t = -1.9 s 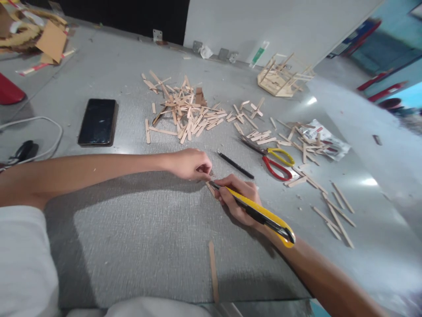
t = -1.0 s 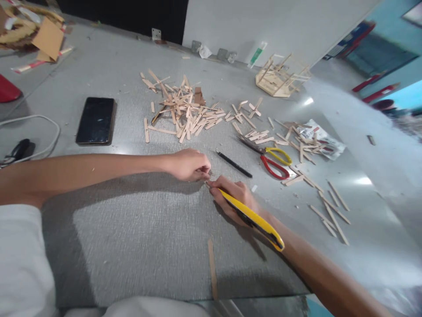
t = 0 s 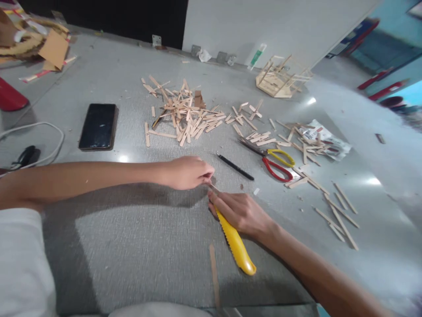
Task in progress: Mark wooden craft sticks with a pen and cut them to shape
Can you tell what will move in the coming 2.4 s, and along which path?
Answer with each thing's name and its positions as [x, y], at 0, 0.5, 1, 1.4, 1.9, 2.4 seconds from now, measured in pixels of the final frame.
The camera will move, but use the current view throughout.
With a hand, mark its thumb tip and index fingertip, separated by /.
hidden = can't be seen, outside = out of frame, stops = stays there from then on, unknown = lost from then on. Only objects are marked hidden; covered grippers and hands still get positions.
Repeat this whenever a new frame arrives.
yellow utility knife: [232, 236] [239, 219] [268, 211] [260, 210] [259, 205] [257, 203]
marked wooden craft stick: [214, 188] [234, 176] [213, 191] [213, 187] [207, 184] [209, 181]
left hand: [208, 181]/[200, 187] [212, 173]/[211, 179] [207, 182]/[199, 186] [210, 182]/[203, 184] [192, 194]/[197, 191] [198, 191]/[202, 185]
right hand: [215, 203]/[208, 204] [230, 201]/[217, 194] [241, 195]/[217, 192] [224, 189]/[216, 188] [222, 186]/[217, 191] [222, 185]/[217, 190]

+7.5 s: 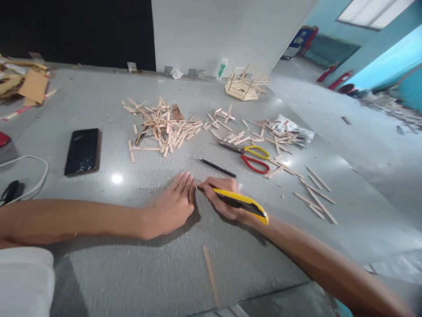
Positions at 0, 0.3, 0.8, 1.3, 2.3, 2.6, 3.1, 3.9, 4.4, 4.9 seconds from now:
yellow utility knife: [235, 201] [237, 201] [240, 203] [240, 199] [235, 189] [231, 182] [236, 189] [238, 196] [238, 189] [246, 186]
marked wooden craft stick: [198, 188] [199, 188] [199, 189] [198, 188] [205, 194] stops
left hand: [187, 203]/[194, 184] [190, 202]/[195, 183] [191, 203]/[195, 184] [193, 204]/[196, 184] [193, 202]/[199, 187] [193, 201]/[199, 186] [196, 204]/[200, 185] [195, 208]/[199, 193] [197, 207]/[199, 186] [198, 207]/[200, 186]
right hand: [202, 186]/[206, 198] [204, 186]/[209, 198] [206, 189]/[210, 201] [207, 186]/[204, 194] [200, 195]/[208, 172] [208, 177]/[213, 173] [224, 177]/[231, 197] [222, 189]/[234, 205] [221, 183]/[223, 196] [235, 170]/[241, 194]

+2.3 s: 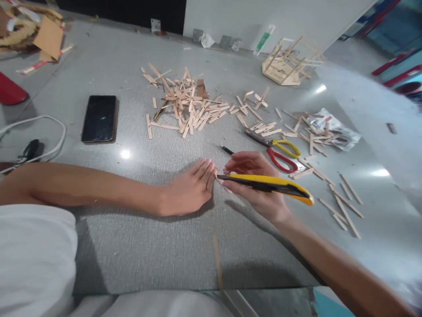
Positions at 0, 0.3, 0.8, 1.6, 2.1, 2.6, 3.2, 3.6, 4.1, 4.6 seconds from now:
yellow utility knife: [265, 184] [265, 176] [268, 184] [268, 192] [270, 185] [285, 183] [270, 183] stops
left hand: [207, 189]/[215, 174] [207, 188]/[215, 174] [210, 192]/[217, 173] [208, 195]/[213, 181] [210, 194]/[215, 173] [211, 194]/[216, 173] [214, 194]/[217, 171] stops
right hand: [221, 184]/[234, 160] [237, 166]/[241, 162] [258, 169]/[257, 191] [252, 182]/[259, 200] [251, 175]/[248, 189] [276, 162]/[272, 191] [264, 173]/[261, 193] [266, 170]/[258, 195] [267, 167]/[253, 190] [249, 164]/[249, 188]

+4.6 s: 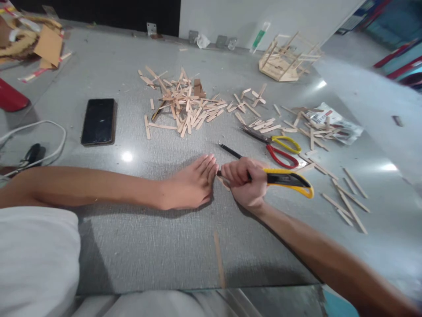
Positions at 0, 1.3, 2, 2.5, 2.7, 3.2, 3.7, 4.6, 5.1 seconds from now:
yellow utility knife: [267, 178] [261, 169] [245, 153] [254, 148] [247, 151] [284, 153] [256, 207] [239, 225] [241, 220]
marked wooden craft stick: [223, 180] [220, 185] [257, 169] [239, 160] [256, 161] [219, 188] [210, 182] stops
left hand: [214, 192]/[217, 167] [195, 174]/[199, 181] [235, 165]/[236, 176] [222, 158]/[227, 163] [237, 167]/[236, 167] [217, 180]/[211, 186] [207, 176]/[200, 179] stops
right hand: [246, 160]/[248, 185] [245, 152]/[253, 165] [244, 158]/[251, 161] [249, 152]/[253, 155] [246, 156]/[250, 158] [262, 144]/[255, 156] [225, 188]/[217, 184] [215, 199]/[208, 195] [216, 196]/[205, 191]

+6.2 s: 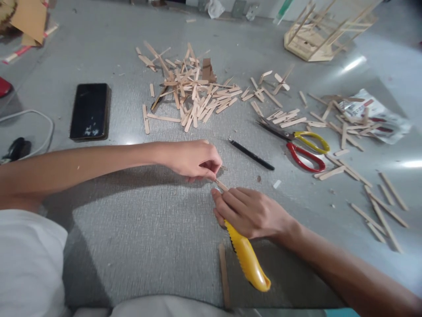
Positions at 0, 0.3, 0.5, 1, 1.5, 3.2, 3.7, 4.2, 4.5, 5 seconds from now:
yellow utility knife: [243, 247] [254, 253] [259, 254] [281, 250] [279, 246] [263, 244] [263, 244] hidden hidden hidden
marked wooden craft stick: [221, 186] [222, 182] [224, 181] [294, 147] [303, 148] [288, 144] [315, 168] [319, 211] [313, 214] [327, 217]
red and yellow handled scissors: [293, 142] [293, 142] [293, 142] [293, 142] [293, 142] [310, 141] [290, 224] [286, 243] [293, 248] [294, 248]
left hand: [217, 181]/[206, 183] [216, 178]/[205, 183] [218, 176]/[206, 180] [283, 167]/[245, 169] [296, 181]/[251, 168] [284, 162]/[242, 182] [292, 201]/[233, 220] [292, 228]/[258, 262] [288, 232]/[256, 260] [291, 238]/[255, 261]
right hand: [214, 204]/[212, 200] [221, 205]/[219, 203] [223, 212]/[218, 204] [229, 191]/[226, 188] [235, 187]/[224, 184] [292, 143]/[288, 156] [275, 255]/[244, 212] [266, 284]/[252, 203] [269, 284]/[247, 211] [270, 290]/[247, 209]

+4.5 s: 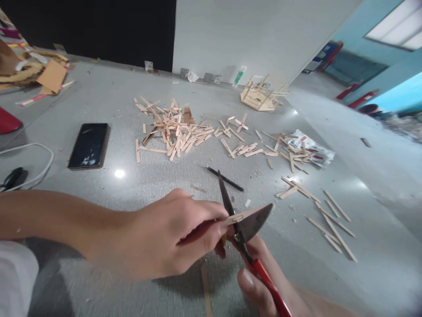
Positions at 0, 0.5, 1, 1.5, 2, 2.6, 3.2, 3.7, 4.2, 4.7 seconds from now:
left hand: [230, 229]/[213, 254] [230, 232]/[212, 254] [232, 229]/[209, 251] [229, 229]/[207, 249] [226, 235]/[203, 252] [225, 232]/[201, 251] [225, 233]/[202, 251] [225, 234]/[205, 253] [224, 233]/[202, 253] [225, 235]/[201, 250]

